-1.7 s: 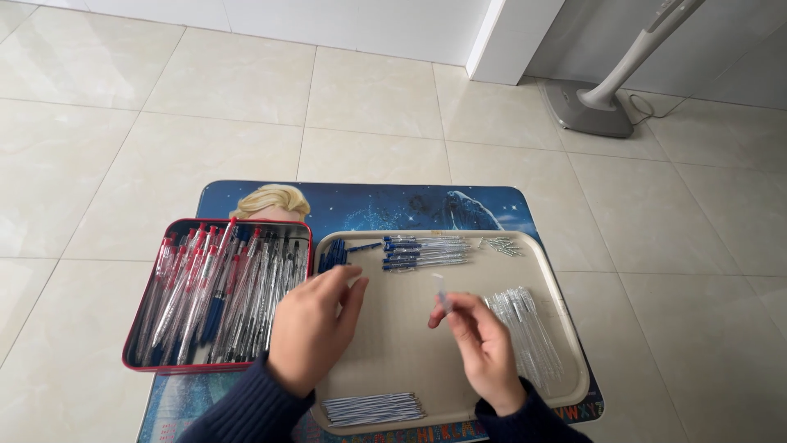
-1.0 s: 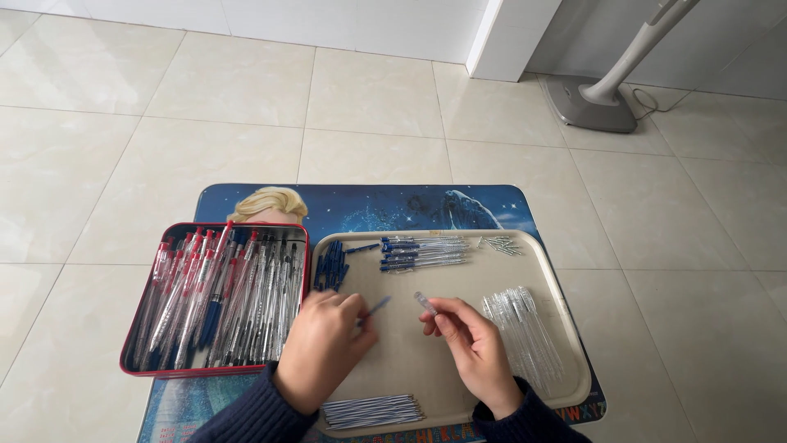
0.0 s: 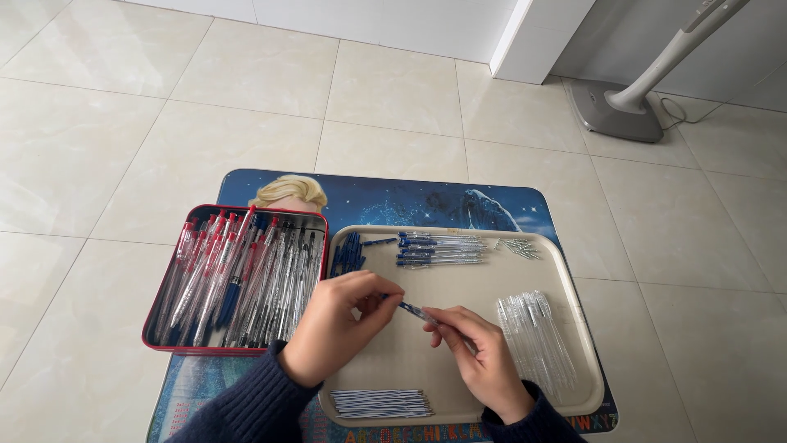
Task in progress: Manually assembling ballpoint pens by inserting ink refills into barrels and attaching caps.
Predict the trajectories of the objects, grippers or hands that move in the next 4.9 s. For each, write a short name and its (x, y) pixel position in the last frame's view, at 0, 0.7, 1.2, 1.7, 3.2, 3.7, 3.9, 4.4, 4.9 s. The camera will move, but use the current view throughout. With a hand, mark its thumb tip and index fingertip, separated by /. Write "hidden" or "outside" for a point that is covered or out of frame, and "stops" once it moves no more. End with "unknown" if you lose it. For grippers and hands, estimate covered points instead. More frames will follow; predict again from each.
clear pen barrel: (430, 320) (429, 323) (430, 322) (429, 323) (438, 334) (455, 285) (445, 229) (438, 236) hidden
blue pen clicker cap: (409, 309) (422, 318) (419, 312) (415, 311) (428, 334) (436, 282) (424, 228) (411, 235) hidden
left hand: (397, 300)/(401, 303) (412, 300)/(432, 308) (407, 290)/(433, 319) (402, 283)/(434, 313) (409, 299)/(436, 326) (336, 277)/(382, 296) (340, 280)/(382, 300) (332, 271)/(378, 292) (314, 267)/(363, 282)
right hand: (440, 328)/(422, 310) (441, 334)/(436, 316) (442, 333)/(437, 324) (443, 335)/(435, 336) (440, 336)/(429, 308) (464, 292)/(452, 277) (451, 231)/(441, 227) (445, 234)/(435, 233) (368, 263)/(366, 267)

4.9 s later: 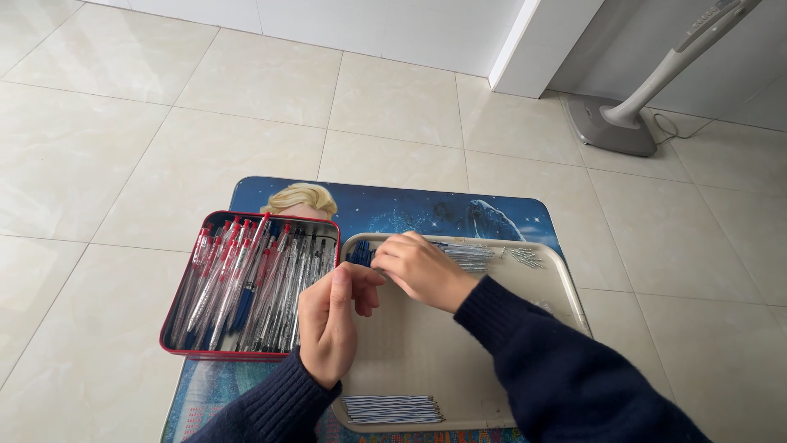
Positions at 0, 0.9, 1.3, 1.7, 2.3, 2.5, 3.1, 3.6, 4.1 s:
ink refill: hidden hidden hidden (410, 381) (438, 391) (433, 391) (432, 392) (433, 375) (433, 369)
small metal spring: hidden hidden hidden (539, 261) (488, 347) (474, 350) (471, 357) (464, 352) (462, 344)
left hand: (340, 271)/(383, 286) (407, 413)/(402, 394) (402, 395)/(400, 397) (410, 384)/(406, 382) (459, 386)/(478, 343) (457, 380)/(476, 342) (458, 383)/(472, 354) (455, 374)/(463, 359) (453, 365)/(458, 352)
right hand: (381, 269)/(379, 273) (542, 243)/(539, 238) (545, 268)/(542, 262) (544, 264)/(541, 262) (496, 350)/(486, 348) (486, 342)/(477, 351) (480, 350)/(471, 357) (512, 344)/(499, 339) (557, 331)/(554, 327)

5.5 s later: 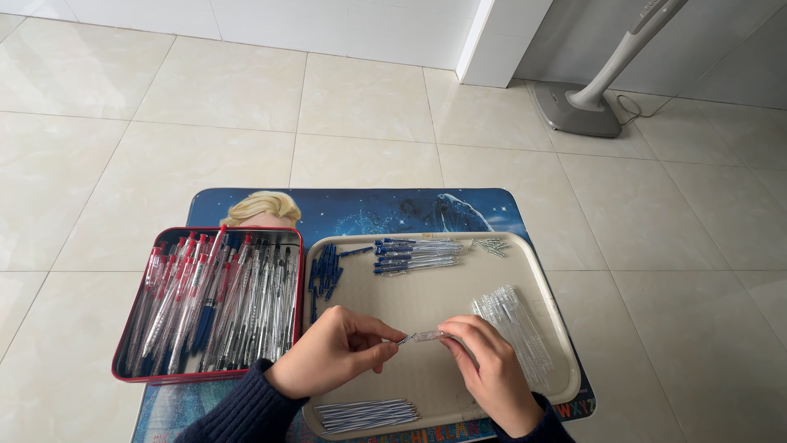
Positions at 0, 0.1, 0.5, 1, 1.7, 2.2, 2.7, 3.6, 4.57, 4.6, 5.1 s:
ink refill: (384, 352) (385, 350) (364, 369) hidden hidden hidden hidden hidden hidden hidden hidden
small metal spring: (405, 340) (408, 337) (392, 361) hidden hidden hidden hidden hidden hidden hidden hidden
clear pen barrel: (437, 335) (441, 332) (370, 368) (466, 323) (442, 328) (432, 329) (436, 329) (427, 337) (434, 334) (434, 334) (425, 341)
blue pen clicker cap: hidden hidden hidden hidden hidden (386, 300) (400, 319) (415, 334) (419, 330) (417, 330) (406, 340)
left hand: (395, 348)/(407, 345) (395, 348)/(407, 345) (395, 340)/(407, 333) (351, 292)/(338, 299) (343, 308)/(337, 309) (371, 299)/(374, 295) (382, 311)/(381, 315) (404, 322)/(420, 318) (407, 321)/(428, 328) (406, 319)/(428, 328) (415, 326)/(430, 341)
right hand: (444, 341)/(440, 329) (448, 338)/(444, 326) (420, 361)/(417, 352) (466, 332)/(459, 327) (451, 337)/(442, 323) (440, 338)/(436, 321) (439, 336)/(435, 318) (432, 343)/(429, 331) (436, 340)/(445, 314) (435, 340)/(446, 312) (429, 348)/(431, 326)

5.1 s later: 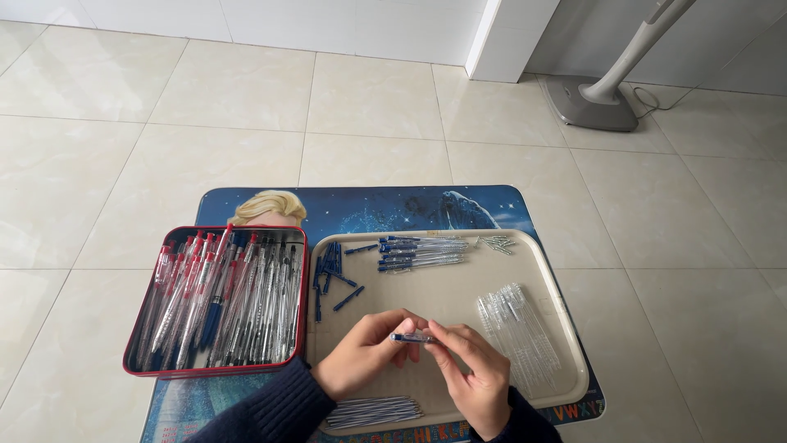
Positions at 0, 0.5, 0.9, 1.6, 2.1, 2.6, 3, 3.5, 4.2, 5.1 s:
clear pen barrel: (425, 338) (444, 328) (418, 258) hidden hidden hidden hidden hidden hidden hidden
blue pen clicker cap: (407, 337) (418, 322) (392, 260) hidden hidden hidden hidden hidden hidden hidden
ink refill: hidden hidden hidden hidden hidden hidden (374, 407) (394, 376) (407, 392) (404, 384)
small metal spring: hidden hidden hidden hidden hidden hidden (509, 245) (528, 255) (453, 347) (434, 350)
left hand: (415, 323)/(432, 338) (318, 279)/(382, 292) (290, 284)/(363, 302) (395, 339)/(391, 339) (377, 408)/(369, 397) (379, 399)/(374, 396) (381, 402)/(378, 398) (396, 375)/(397, 372) (421, 387)/(446, 337) (422, 375)/(439, 346)
right hand: (430, 346)/(431, 323) (448, 341)/(447, 319) (417, 257)/(418, 258) (463, 246)/(458, 241) (513, 240)/(513, 238) (512, 244)/(508, 245) (516, 246)/(510, 248) (529, 265)/(524, 262) (460, 339)/(441, 346) (463, 346)/(449, 347)

